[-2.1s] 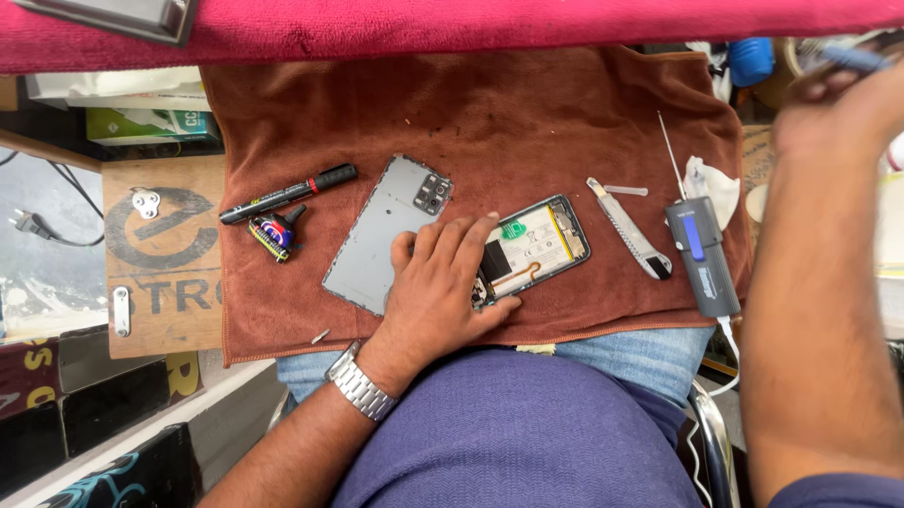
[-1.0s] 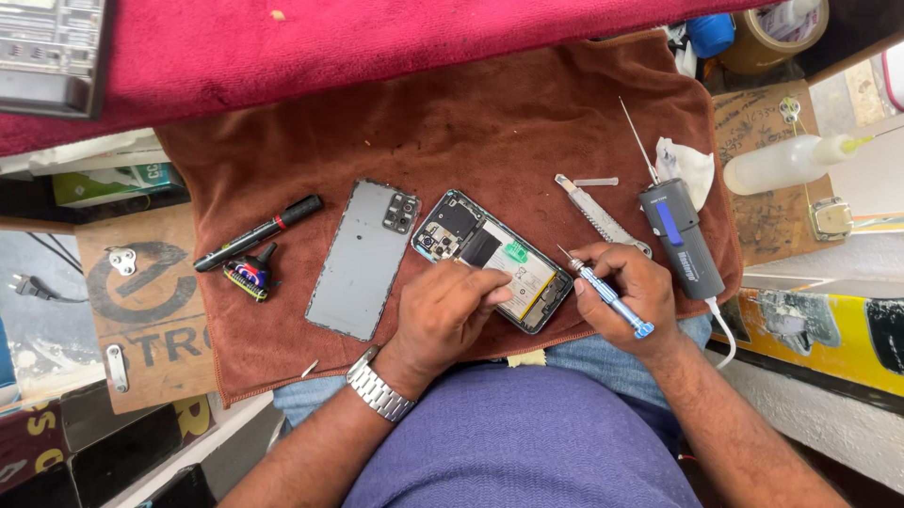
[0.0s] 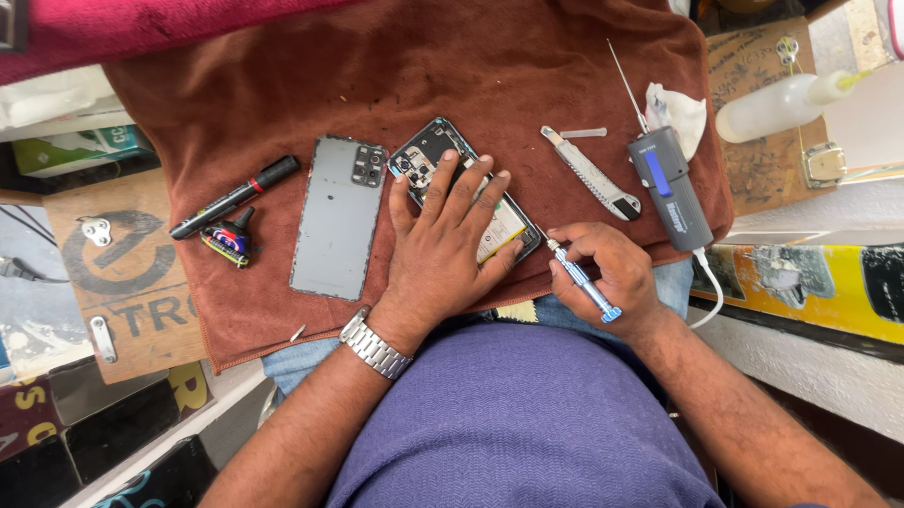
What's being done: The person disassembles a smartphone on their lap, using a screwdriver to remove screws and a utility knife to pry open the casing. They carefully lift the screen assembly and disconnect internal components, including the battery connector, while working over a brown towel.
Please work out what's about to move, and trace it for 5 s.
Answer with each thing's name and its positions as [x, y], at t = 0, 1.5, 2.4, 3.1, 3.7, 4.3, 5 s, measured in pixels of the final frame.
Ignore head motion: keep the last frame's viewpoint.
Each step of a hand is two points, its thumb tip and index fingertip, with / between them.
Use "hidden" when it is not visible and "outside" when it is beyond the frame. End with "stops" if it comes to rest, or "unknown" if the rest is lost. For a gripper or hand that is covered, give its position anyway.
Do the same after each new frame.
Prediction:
blue precision screwdriver: [579, 277] [564, 280] [567, 279] [563, 280] [556, 279] [559, 280] [575, 260]
left hand: [520, 245]/[500, 181] [523, 249]/[507, 183] [522, 250]/[506, 183] [523, 248]/[502, 183] [524, 252]/[505, 186] [525, 253]/[495, 193] [522, 260]/[488, 204]
right hand: [554, 266]/[572, 255] [540, 261]/[560, 260] [539, 260]/[560, 258] [541, 266]/[559, 263] [536, 260]/[557, 264] [541, 263]/[553, 262] [552, 251]/[554, 237]

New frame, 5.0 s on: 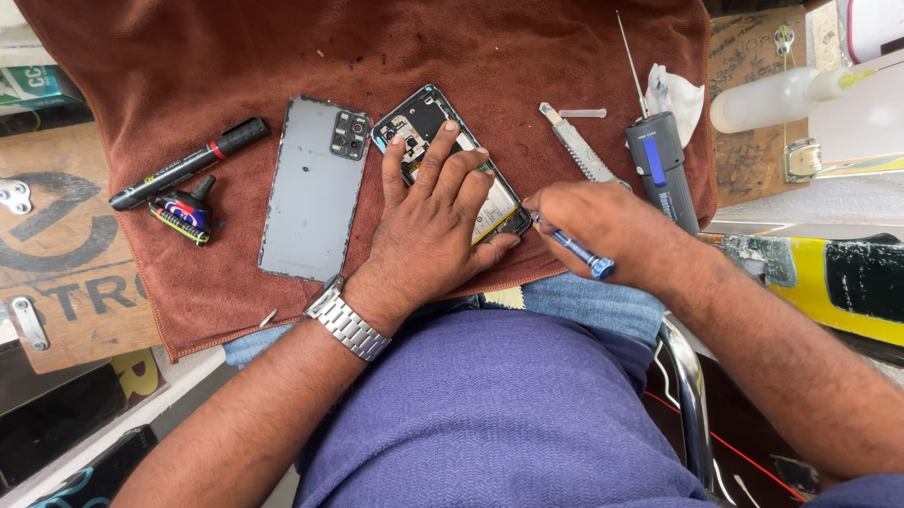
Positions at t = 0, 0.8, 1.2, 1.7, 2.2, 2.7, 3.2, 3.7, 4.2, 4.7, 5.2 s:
blue precision screwdriver: [568, 244] [573, 224] [595, 166] [583, 171] [562, 197] [579, 182] [588, 180] [581, 203] [570, 203] [567, 218] [558, 243]
left hand: [514, 242]/[482, 182] [512, 240]/[507, 189] [510, 235]/[506, 196] [515, 231]/[492, 164] [513, 233]/[488, 165] [512, 238]/[487, 168] [516, 235]/[489, 165] [516, 235]/[491, 165] [512, 235]/[490, 165] [512, 204]/[495, 167] [508, 214]/[494, 161]
right hand: [544, 233]/[548, 219] [540, 210]/[561, 200] [560, 180]/[602, 128] [544, 187]/[637, 131] [536, 201]/[590, 174] [532, 199]/[592, 162] [547, 190]/[630, 142] [546, 206]/[616, 177] [536, 201]/[605, 188] [565, 224]/[583, 223] [560, 258]/[543, 208]

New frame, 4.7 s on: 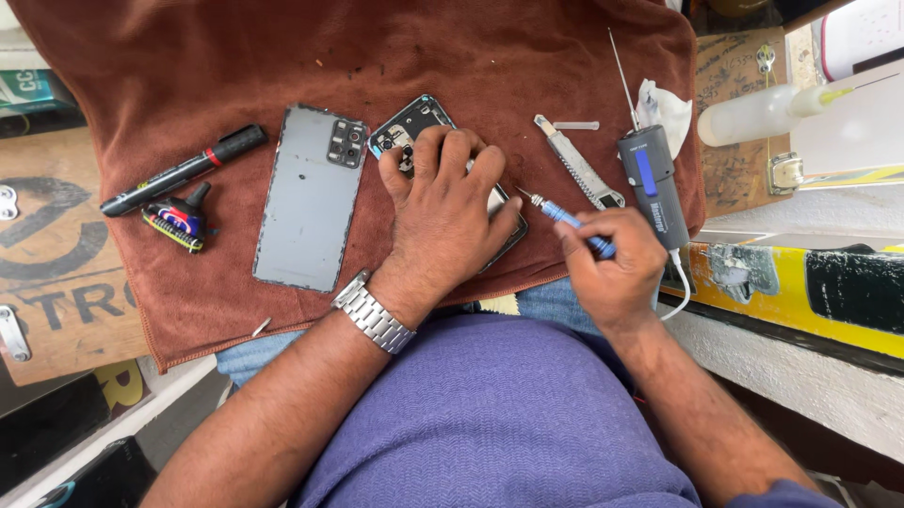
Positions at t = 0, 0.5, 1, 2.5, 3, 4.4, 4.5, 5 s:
opened smartphone body with exposed battery: [449, 179] [454, 170] [452, 173] [457, 167] [504, 224] [497, 100] [493, 106] [477, 126]
blue precision screwdriver: [566, 220] [558, 245] [555, 240] [544, 230] [574, 279] [585, 179] [595, 174] [559, 184]
left hand: [512, 204]/[496, 167] [508, 215]/[496, 161] [515, 220]/[454, 107] [510, 220]/[456, 100] [551, 267]/[494, 153] [546, 156]/[480, 14] [547, 162]/[479, 21] [539, 183]/[473, 46]
right hand: [564, 226]/[582, 225] [559, 260]/[544, 209] [548, 249]/[541, 201] [538, 237]/[530, 200] [571, 290]/[562, 243] [586, 186]/[573, 149] [593, 181]/[585, 147] [559, 188]/[549, 166]

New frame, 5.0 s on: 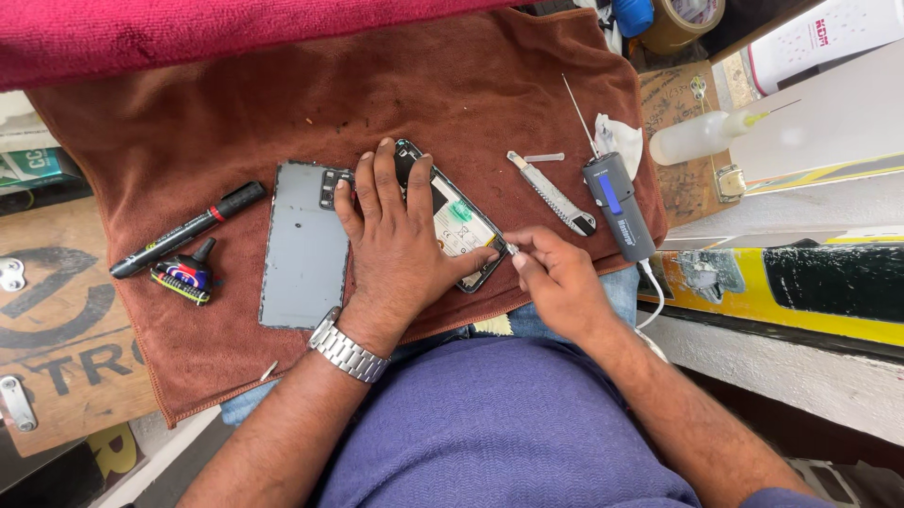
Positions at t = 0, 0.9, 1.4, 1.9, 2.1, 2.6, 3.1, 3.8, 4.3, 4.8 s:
opened smartphone body with exposed battery: [435, 216] [429, 220] [423, 225] [420, 226] [418, 228] [418, 227] [418, 227] [422, 228] stops
blue precision screwdriver: [514, 253] [496, 240] [476, 227] [458, 215] [445, 203] [448, 201] [431, 182] [441, 194] [435, 175] [445, 157]
left hand: [494, 256]/[424, 156] [483, 258]/[418, 164] [479, 258]/[408, 159] [472, 254]/[412, 167] [469, 250]/[408, 167] [469, 249]/[404, 167] [473, 252]/[403, 184] [471, 250]/[401, 188] [479, 269]/[402, 186] [482, 267]/[404, 186]
right hand: [514, 257]/[503, 238] [498, 243]/[487, 225] [482, 236]/[471, 215] [465, 225]/[454, 205] [451, 212]/[443, 196] [444, 205]/[440, 192] [425, 187]/[421, 172] [431, 195]/[431, 183] [414, 176]/[406, 163] [420, 165]/[411, 155]

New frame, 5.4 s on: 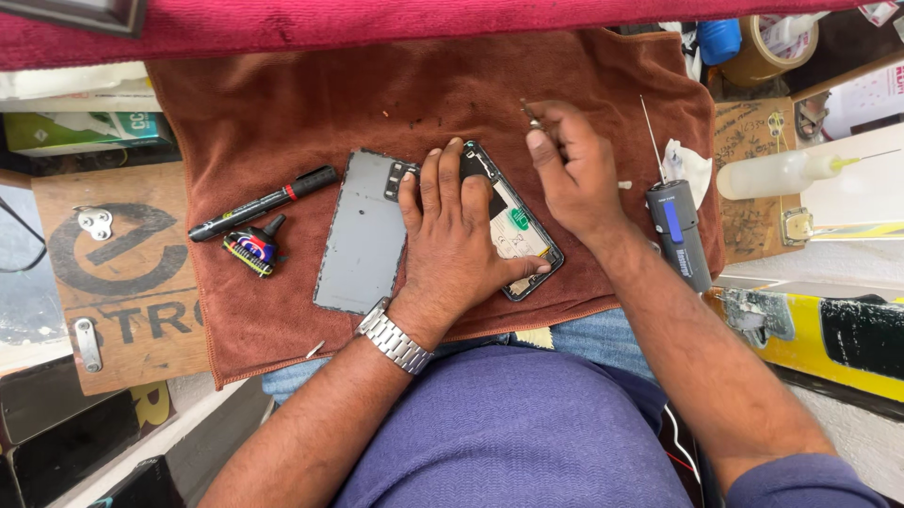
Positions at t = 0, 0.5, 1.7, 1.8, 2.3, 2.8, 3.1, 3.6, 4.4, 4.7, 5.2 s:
blue precision screwdriver: [538, 128] [580, 221] [574, 219] [573, 219] [573, 221] [571, 221] [571, 220] [569, 221] [568, 221] [574, 224] [577, 234]
left hand: [546, 268]/[485, 182] [549, 262]/[499, 172] [502, 147]/[493, 155] [502, 148]/[491, 150] [501, 179]/[484, 160] [504, 189]/[484, 173] [479, 139]/[457, 137] [494, 180]/[495, 173] [474, 191]/[488, 175] stops
right hand: [529, 140]/[526, 114] [572, 223]/[575, 188] [566, 222]/[569, 198] [566, 224]/[568, 200] [565, 224]/[566, 200] [562, 224]/[563, 199] [563, 223]/[566, 200] [561, 224]/[562, 199] [560, 223]/[561, 201] [563, 224]/[565, 201] outside/[628, 499]

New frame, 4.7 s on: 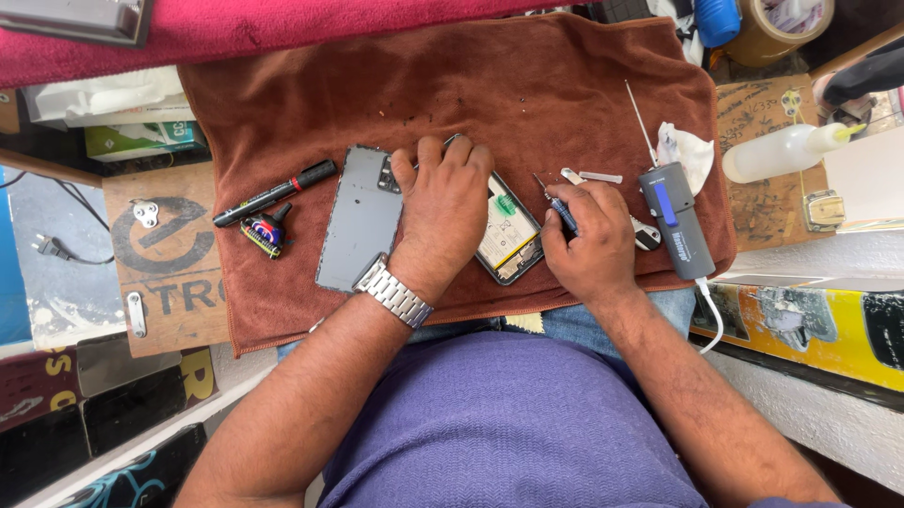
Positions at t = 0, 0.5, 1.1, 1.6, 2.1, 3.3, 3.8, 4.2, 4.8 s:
grey corded rotary tool with blue switch and metal rod: [677, 222] [677, 222] [677, 222] [677, 222] [676, 220] [583, 299] [571, 292] stops
left hand: [467, 184]/[478, 170] [467, 182]/[481, 172] [468, 182]/[485, 161] [473, 173]/[489, 163] [494, 162]/[494, 163] [516, 205]/[456, 136] stops
right hand: [551, 211]/[551, 188] [564, 477]/[529, 436] [569, 507]/[533, 444] [583, 377]/[565, 327] [653, 231]/[700, 193] [584, 294]/[576, 273] [572, 285]/[559, 273] stops

